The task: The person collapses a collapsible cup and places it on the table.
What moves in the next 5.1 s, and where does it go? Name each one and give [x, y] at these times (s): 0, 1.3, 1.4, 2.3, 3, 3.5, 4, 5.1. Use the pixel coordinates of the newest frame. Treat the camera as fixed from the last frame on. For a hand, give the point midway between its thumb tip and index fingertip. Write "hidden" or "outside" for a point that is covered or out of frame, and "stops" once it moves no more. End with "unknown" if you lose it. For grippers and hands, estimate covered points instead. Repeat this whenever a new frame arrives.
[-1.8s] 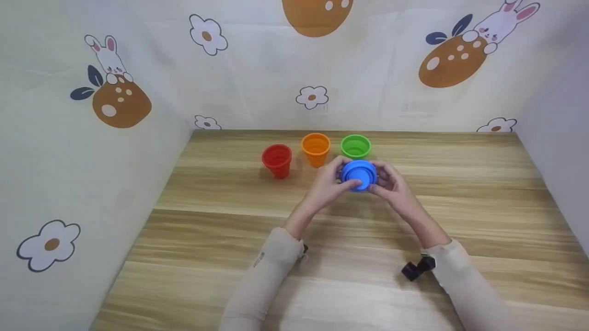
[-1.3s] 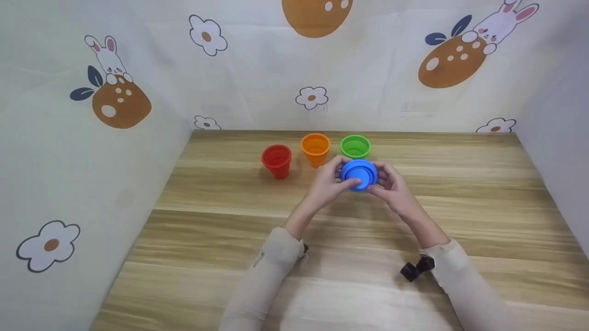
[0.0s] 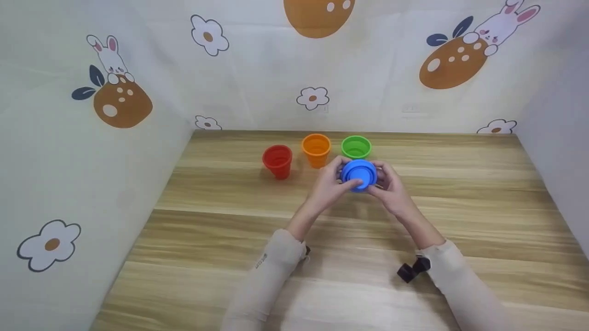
left hand: [355, 175] [355, 177] [354, 178] [344, 177] [344, 178] [343, 178] [343, 181] [342, 177]

